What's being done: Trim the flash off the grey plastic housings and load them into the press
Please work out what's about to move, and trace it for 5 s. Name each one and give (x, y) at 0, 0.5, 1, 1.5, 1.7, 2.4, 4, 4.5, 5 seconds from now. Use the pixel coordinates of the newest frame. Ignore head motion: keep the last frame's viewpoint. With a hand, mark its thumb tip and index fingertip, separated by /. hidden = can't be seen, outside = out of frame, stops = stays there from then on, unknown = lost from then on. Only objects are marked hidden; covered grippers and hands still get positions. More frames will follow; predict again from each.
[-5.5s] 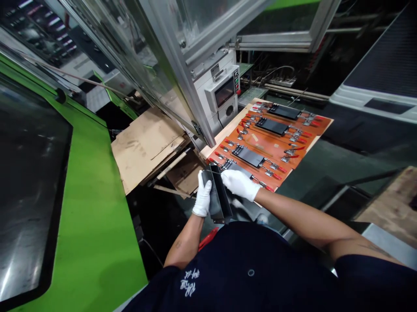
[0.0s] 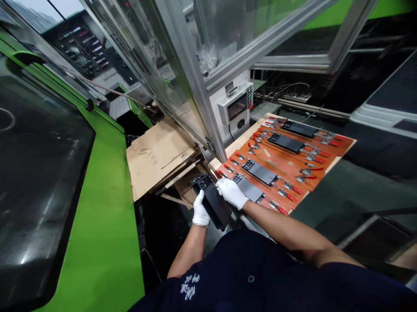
grey plastic housing: (212, 202) (194, 196) (188, 190) (198, 190) (200, 190) (194, 190) (189, 190) (184, 185) (180, 181)
small trimming knife: (214, 178) (195, 182) (195, 172) (200, 170) (202, 170) (193, 170) (187, 172) (182, 175) (189, 177)
left hand: (202, 188)/(210, 186) (187, 185)/(193, 185) (181, 178)/(190, 179) (190, 178)/(200, 179) (192, 178)/(203, 179) (185, 180)/(196, 179) (183, 179)/(188, 182) unknown
right hand: (217, 188)/(213, 192) (200, 185)/(197, 187) (195, 180)/(194, 183) (201, 175)/(200, 178) (202, 174)/(202, 178) (193, 175)/(195, 178) (187, 178)/(188, 182) (181, 179)/(185, 185) (191, 183)/(192, 190)

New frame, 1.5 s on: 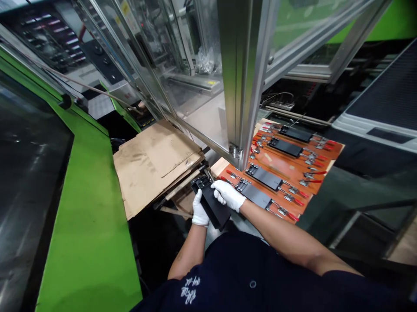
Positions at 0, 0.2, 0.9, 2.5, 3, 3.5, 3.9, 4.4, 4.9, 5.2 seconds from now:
grey plastic housing: (212, 202) (215, 202) (206, 202) (202, 203) (196, 198) (190, 192) (186, 188) (184, 203) (179, 204) (194, 195)
small trimming knife: (211, 179) (213, 178) (204, 178) (199, 181) (194, 186) (203, 187) (205, 187) (218, 182) hidden hidden
left hand: (201, 188)/(213, 188) (204, 188)/(216, 188) (195, 190)/(208, 189) (194, 190)/(199, 193) unknown
right hand: (212, 184)/(211, 187) (215, 183)/(214, 187) (206, 184)/(206, 187) (200, 189)/(201, 193) (194, 191)/(199, 198) (206, 194)/(208, 203) (209, 197)/(210, 203) (220, 180)/(219, 184) unknown

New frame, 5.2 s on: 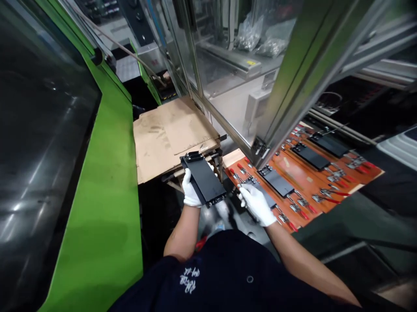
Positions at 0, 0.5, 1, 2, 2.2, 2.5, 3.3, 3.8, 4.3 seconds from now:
grey plastic housing: (204, 179) (217, 193) (227, 197) (231, 187) (232, 186) (231, 187) (231, 188) (226, 190) (223, 186)
thin metal file: (234, 182) (248, 205) (255, 214) (252, 207) (251, 204) (261, 210) (252, 215) (250, 226) (242, 214)
left hand: (187, 168)/(206, 163) (194, 182)/(214, 166) (198, 192)/(222, 166) (202, 177)/(231, 153) (199, 178)/(234, 157) (199, 177)/(231, 154) (204, 180)/(225, 159) (202, 191)/(214, 161) (198, 188)/(212, 160)
right hand: (239, 187)/(238, 188) (255, 216)/(257, 229) (265, 221)/(258, 229) (272, 215)/(256, 210) (273, 212)/(258, 209) (272, 218)/(269, 227) (268, 227)/(254, 228) (267, 231)/(253, 232) (259, 223)/(250, 227)

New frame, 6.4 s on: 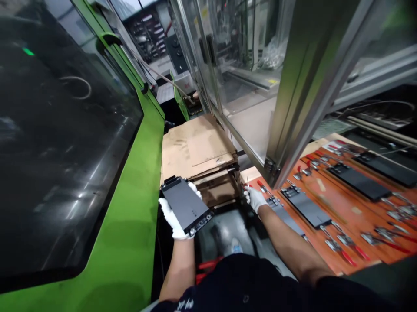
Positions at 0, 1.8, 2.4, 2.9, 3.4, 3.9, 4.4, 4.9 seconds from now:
grey plastic housing: (186, 205) (231, 211) (233, 210) (235, 208) (240, 211) (227, 208) (223, 217) (219, 213)
thin metal file: hidden (255, 250) (247, 237) (252, 233) (252, 253) (274, 249) (275, 238) (273, 239)
left hand: (161, 198)/(182, 180) (216, 195)/(240, 192) (214, 195)/(238, 194) (215, 195)/(239, 194) (220, 195)/(246, 197) (203, 197)/(229, 187) (193, 215)/(219, 185) (191, 220)/(210, 185)
right hand: (247, 188)/(244, 189) (281, 249)/(275, 257) (275, 245)/(256, 244) (280, 246)/(261, 247) (278, 252)/(261, 254) (306, 263)/(288, 262) (304, 257)/(286, 251) (299, 256)/(290, 263)

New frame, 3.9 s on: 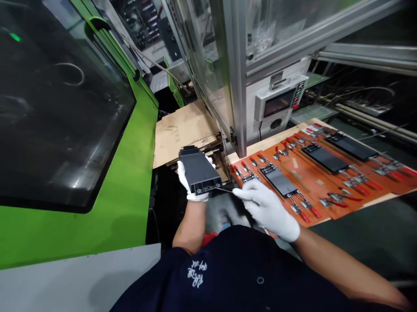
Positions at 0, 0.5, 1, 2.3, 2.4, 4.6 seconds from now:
grey plastic housing: (199, 170) (186, 167) (185, 165) (188, 162) (189, 162) (202, 147)
thin metal file: (224, 190) (228, 185) (226, 185) (222, 193) (222, 191) (243, 208)
left hand: (180, 162)/(200, 154) (162, 161)/(185, 146) (162, 167)/(179, 146) (168, 160)/(184, 144) (168, 160)/(184, 144) (210, 191)/(203, 176)
right hand: (245, 197)/(230, 195) (245, 195)/(233, 192) (241, 194)/(234, 199) (241, 202)/(227, 198) (241, 202)/(227, 197) (252, 222)/(246, 216)

